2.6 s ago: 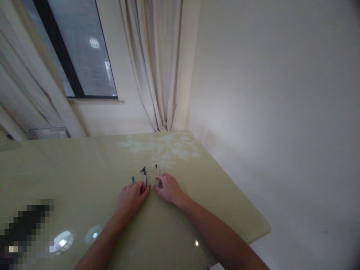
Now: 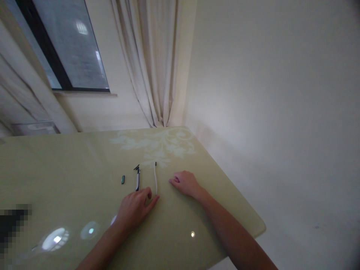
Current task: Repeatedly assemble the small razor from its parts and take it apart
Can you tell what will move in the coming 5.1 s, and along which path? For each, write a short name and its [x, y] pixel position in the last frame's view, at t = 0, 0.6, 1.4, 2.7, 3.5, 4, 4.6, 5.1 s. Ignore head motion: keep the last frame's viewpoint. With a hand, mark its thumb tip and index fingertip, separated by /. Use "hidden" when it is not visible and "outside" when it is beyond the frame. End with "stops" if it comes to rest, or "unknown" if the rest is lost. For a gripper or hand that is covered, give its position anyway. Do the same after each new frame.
black and silver razor handle: [138, 179] [138, 179] [139, 179] [164, 189] [177, 170] [193, 158] [190, 161] [179, 166]
green razor blade cartridge: [136, 167] [136, 167] [137, 167] [153, 186] [158, 179] [181, 164] stops
left hand: [156, 196]/[149, 201] [161, 192]/[153, 198] [142, 182]/[137, 189] [157, 191]/[157, 178] [162, 182]/[161, 171] [181, 169]/[178, 161] [180, 169]/[177, 160] [121, 182]/[117, 171]
right hand: [171, 181]/[177, 185] [170, 179]/[176, 183] [170, 177]/[175, 182] [162, 183]/[161, 196] [176, 161]/[172, 171] [194, 151]/[187, 158] [190, 152]/[186, 163] [178, 159]/[177, 170]

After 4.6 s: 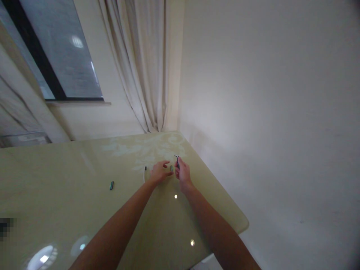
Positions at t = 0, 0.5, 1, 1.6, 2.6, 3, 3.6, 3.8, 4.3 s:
black and silver razor handle: [178, 164] [168, 170] [159, 178] [158, 185] [155, 186] stops
green razor blade cartridge: [111, 185] [111, 185] [142, 181] hidden [139, 185] [139, 185] stops
left hand: [172, 173]/[169, 164] [112, 189]/[108, 179] [143, 186]/[142, 176] [142, 181]/[145, 184] [142, 192]/[144, 180] [143, 192]/[144, 180] stops
right hand: [178, 155]/[176, 166] [167, 163]/[167, 174] [150, 179]/[150, 184] [149, 191]/[149, 187] [149, 187]/[148, 190] [147, 188]/[146, 192] stops

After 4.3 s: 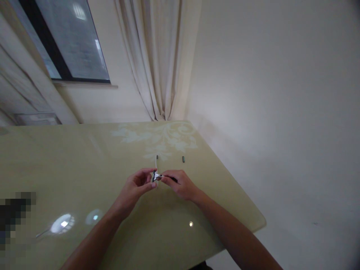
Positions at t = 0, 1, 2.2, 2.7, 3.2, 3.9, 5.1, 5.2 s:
black and silver razor handle: [167, 178] [194, 159] hidden [194, 160] stops
green razor blade cartridge: [183, 159] [183, 159] [183, 159] [183, 159] [179, 158] [163, 172] [168, 180] [168, 180]
green razor blade cartridge: [154, 177] [189, 148] [189, 151] stops
white toothbrush with dark bristles: [156, 167] [156, 167] [161, 156] [207, 146] [200, 148] [173, 163] [170, 164] [168, 164]
left hand: [157, 183]/[156, 171] [161, 181]/[152, 186] [157, 167]/[153, 177] [179, 163]/[177, 157] [176, 161]/[176, 157] [164, 176]/[160, 168] [168, 182]/[168, 171] [169, 183]/[170, 172]
right hand: [161, 179]/[158, 183] [192, 154]/[190, 157] [180, 153]/[173, 159] [201, 144]/[195, 153] [191, 148]/[184, 154] [165, 169]/[166, 176] [166, 175]/[167, 178] [164, 177]/[164, 179]

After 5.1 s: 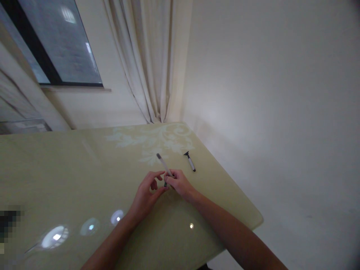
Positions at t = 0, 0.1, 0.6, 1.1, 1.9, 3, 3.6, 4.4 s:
green razor blade cartridge: [165, 183] [166, 183] [149, 170] [149, 171] [149, 171] [151, 172] stops
white toothbrush with dark bristles: [166, 167] [165, 167] [161, 172] [165, 170] [164, 172] [166, 170] [166, 168] [164, 171]
left hand: [166, 185]/[165, 174] [166, 186]/[167, 175] [153, 174]/[148, 165] [153, 175]/[148, 166] [153, 175]/[148, 167] [155, 176]/[150, 168] stops
right hand: [163, 178]/[165, 181] [162, 180]/[162, 182] [168, 172]/[164, 171] [169, 172]/[165, 172] [169, 173]/[166, 173] [168, 171]/[166, 172] stops

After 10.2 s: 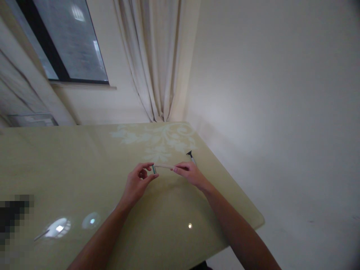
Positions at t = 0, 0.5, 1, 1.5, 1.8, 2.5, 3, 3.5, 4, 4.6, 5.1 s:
white toothbrush with dark bristles: [168, 167] [169, 166] [170, 168] [169, 171] [172, 165] [170, 166] [169, 169] [172, 168] [172, 167] [173, 165] [184, 152]
right hand: [172, 169]/[171, 171] [173, 169]/[172, 171] [173, 170]/[174, 172] [174, 170]/[175, 173] [176, 167]/[177, 170] [175, 168]/[176, 171] [174, 170]/[175, 172] [175, 169]/[176, 171] [176, 169]/[177, 171] [176, 169]/[178, 172] [188, 154]/[187, 158]

